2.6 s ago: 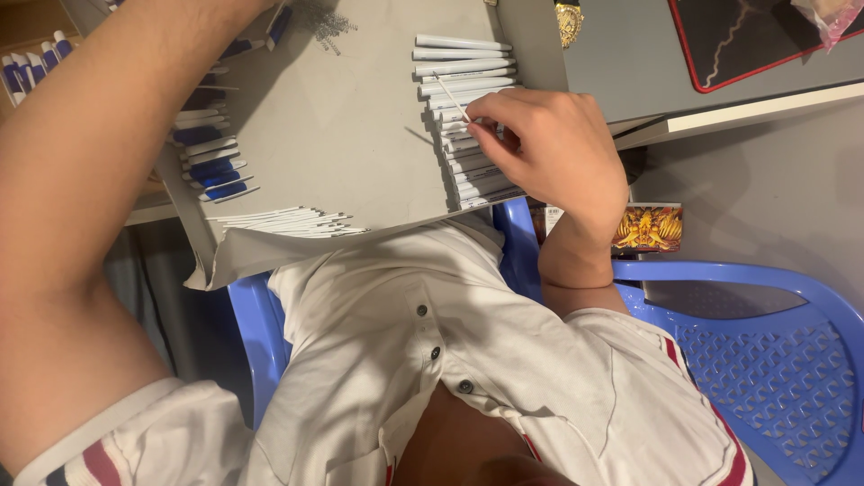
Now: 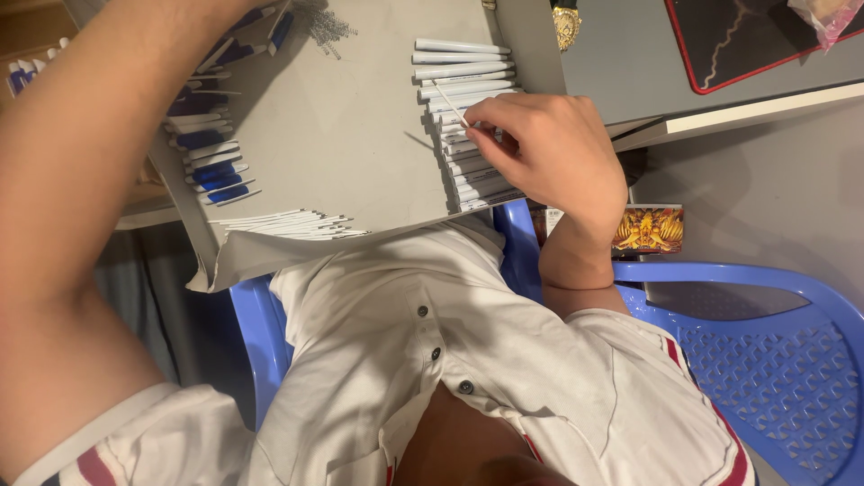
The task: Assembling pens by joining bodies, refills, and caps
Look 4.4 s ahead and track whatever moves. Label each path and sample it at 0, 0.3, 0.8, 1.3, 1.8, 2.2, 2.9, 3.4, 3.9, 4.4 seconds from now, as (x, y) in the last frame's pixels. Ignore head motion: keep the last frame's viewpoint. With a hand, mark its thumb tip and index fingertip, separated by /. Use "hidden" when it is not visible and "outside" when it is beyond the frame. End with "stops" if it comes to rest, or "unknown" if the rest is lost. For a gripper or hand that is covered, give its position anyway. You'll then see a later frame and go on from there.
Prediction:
small metal spring: hidden hidden hidden hidden (414, 71) (426, 84) (452, 98) stops
white pen barrel: (462, 46) (462, 46) (462, 46) (462, 46) (462, 46) (462, 46) (462, 46) (463, 47) (459, 42) (430, 8)

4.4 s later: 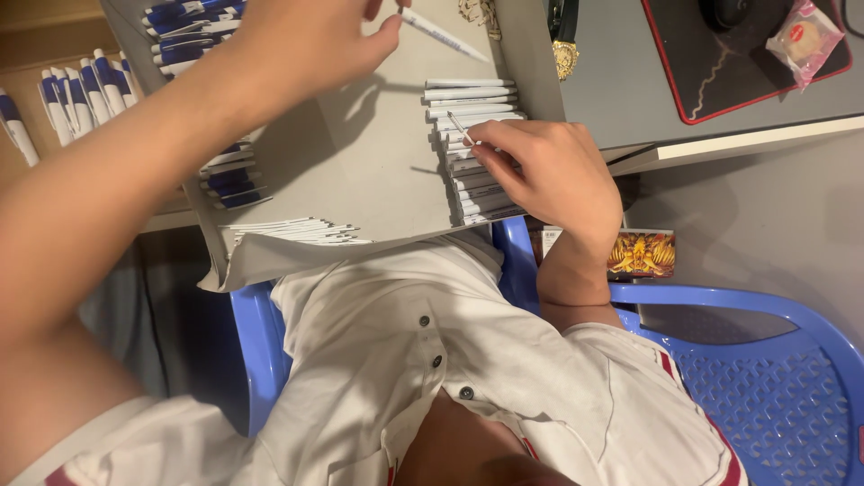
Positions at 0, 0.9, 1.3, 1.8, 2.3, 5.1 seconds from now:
thin white ink refill: (467, 135) (444, 133) (421, 116) (412, 110) (381, 118) hidden
small metal spring: (456, 123) (422, 135) (399, 119) (389, 116) hidden hidden
white pen barrel: (443, 36) (371, 132) (376, 126) (373, 122) (373, 123) (363, 114)
left hand: (387, 24)/(360, 25) (368, 137)/(366, 131) (370, 129)/(371, 126) (367, 127)/(370, 124) (363, 125)/(364, 125) (357, 118)/(357, 123)
right hand: (483, 146)/(481, 144) (477, 127)/(477, 133) (443, 102)/(465, 109) (435, 92)/(470, 109) (410, 88)/(423, 105) (428, 40)/(436, 28)

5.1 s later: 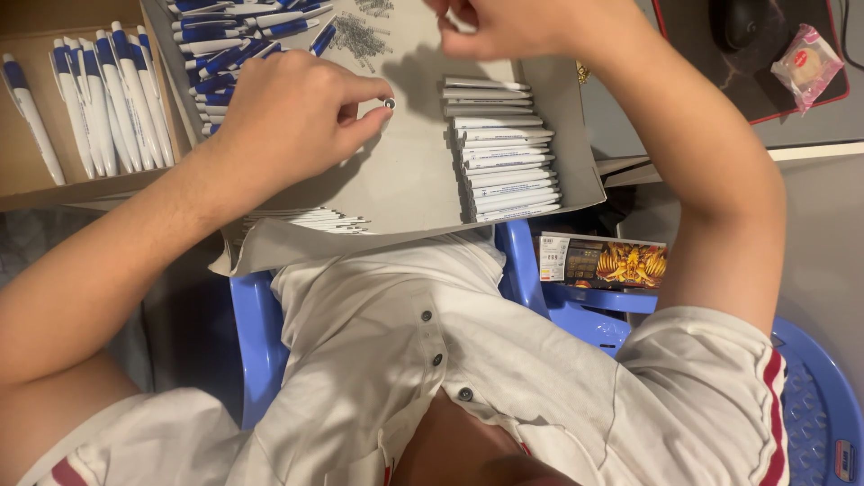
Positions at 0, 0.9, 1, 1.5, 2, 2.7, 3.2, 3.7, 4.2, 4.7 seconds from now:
white pen barrel: (386, 105) (387, 113) (388, 112) (386, 110) (381, 116) (383, 117) (384, 114) (389, 114) (396, 124) (405, 120)
left hand: (379, 109)/(377, 114) (386, 109)/(360, 123) (385, 110)/(365, 121) (370, 106)/(357, 119) (366, 107)/(362, 116) (375, 103)/(375, 102) (315, 43)/(298, 38) (324, 49)/(287, 35) (310, 39)/(286, 33) unknown
right hand: (454, 37)/(463, 26) (405, 101)/(396, 102) (404, 100)/(398, 103) (404, 85)/(415, 88) (387, 96)/(409, 100) (397, 99)/(392, 95) (404, 105)/(380, 89) (403, 104)/(398, 95) (410, 129)/(406, 108) (406, 131)/(393, 117)

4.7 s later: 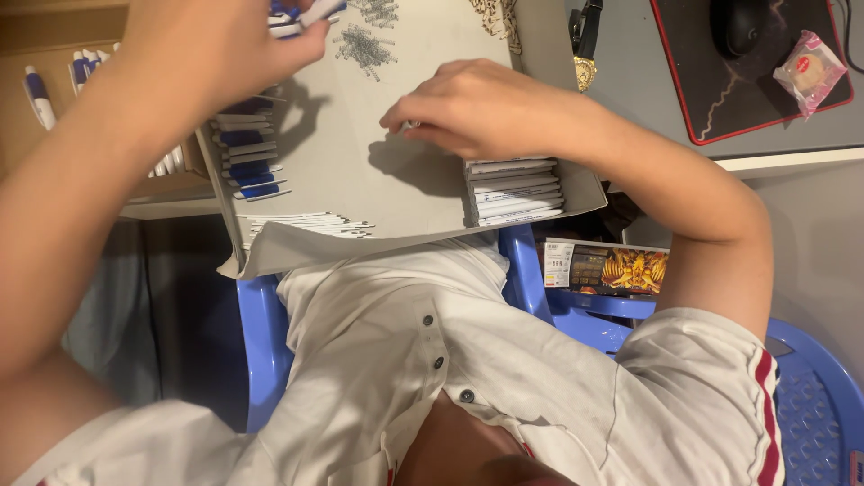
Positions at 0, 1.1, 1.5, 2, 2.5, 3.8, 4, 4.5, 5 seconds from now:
white pen barrel: (408, 127) (420, 107) (420, 114) (446, 127) (453, 98) (432, 179) (432, 181) (430, 189) (420, 176)
blue and white pen cap: hidden (374, 109) (381, 118) (386, 131) (364, 112) (371, 188) (369, 189) (369, 192) (343, 171)
right hand: (409, 137)/(396, 124) (420, 112)/(443, 103) (416, 119)/(431, 114) (411, 137)/(408, 97) (449, 115)/(435, 67) (466, 174)/(454, 178) (464, 179)/(459, 186) (463, 184)/(488, 202) (492, 197)/(477, 154)

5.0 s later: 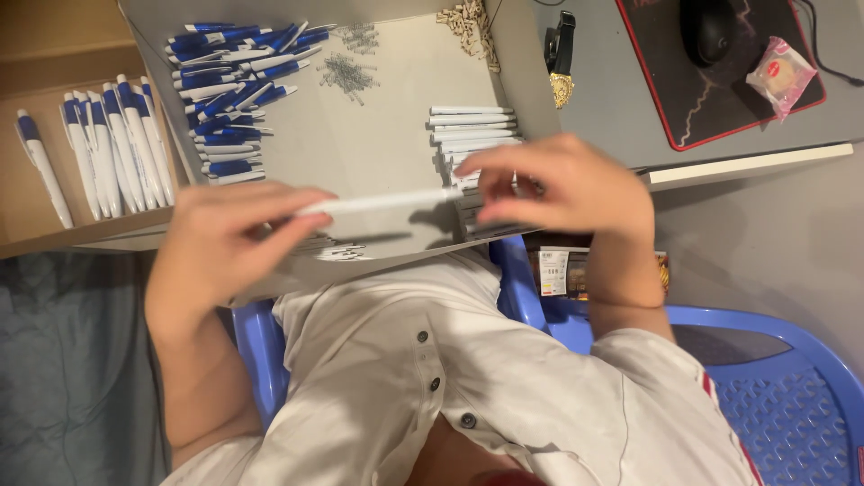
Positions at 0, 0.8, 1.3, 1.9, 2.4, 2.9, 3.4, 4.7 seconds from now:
white pen barrel: (409, 200) (421, 186) (423, 185) (425, 177) (424, 176) (421, 181) (424, 171) (424, 167)
blue and white pen cap: (327, 208) (341, 203) (342, 198) (339, 191) (343, 195) (347, 196) (344, 189) (343, 189)
left hand: (322, 221)/(334, 205) (353, 204)/(367, 194) (346, 206)/(368, 183) (341, 199)/(358, 183) (346, 203)/(362, 184) (351, 206)/(364, 184) (345, 195)/(363, 184) (347, 192)/(365, 185)
right hand: (481, 218)/(464, 176) (460, 183)/(463, 195) (463, 173)/(484, 200) (467, 179)/(457, 162) (467, 168)/(457, 171) (466, 165)/(477, 189) (472, 166)/(460, 159) (469, 170)/(464, 160)

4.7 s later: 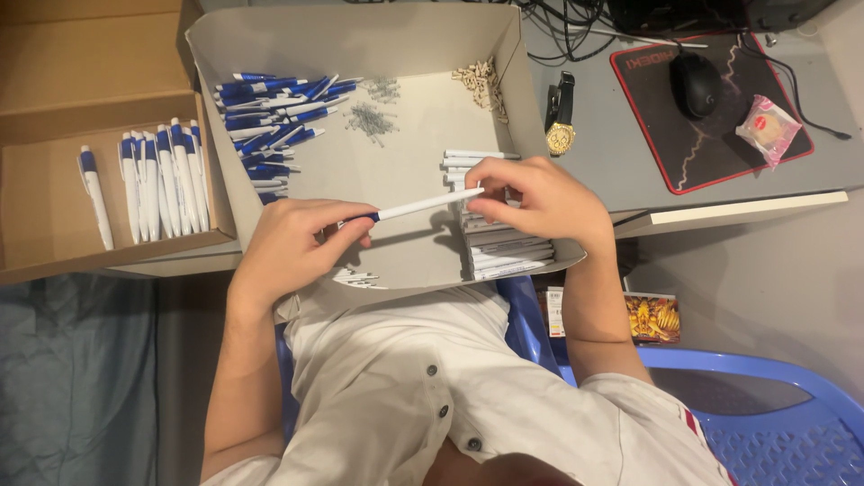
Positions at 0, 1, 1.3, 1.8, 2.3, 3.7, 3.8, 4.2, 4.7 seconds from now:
left hand: (365, 222)/(380, 216) (363, 223)/(378, 222) (366, 225)/(382, 223) (368, 227)/(382, 215) (369, 233)/(381, 214) (372, 240)/(381, 215) (374, 241)/(382, 215) (369, 230)/(380, 212) (371, 234)/(379, 210)
right hand: (476, 204)/(472, 196) (477, 205)/(466, 192) (478, 200)/(470, 201) (476, 199)/(473, 210) (474, 199)/(476, 215) (475, 204)/(473, 208) (476, 203)/(472, 204) (478, 203)/(474, 202) (473, 204)/(471, 210)

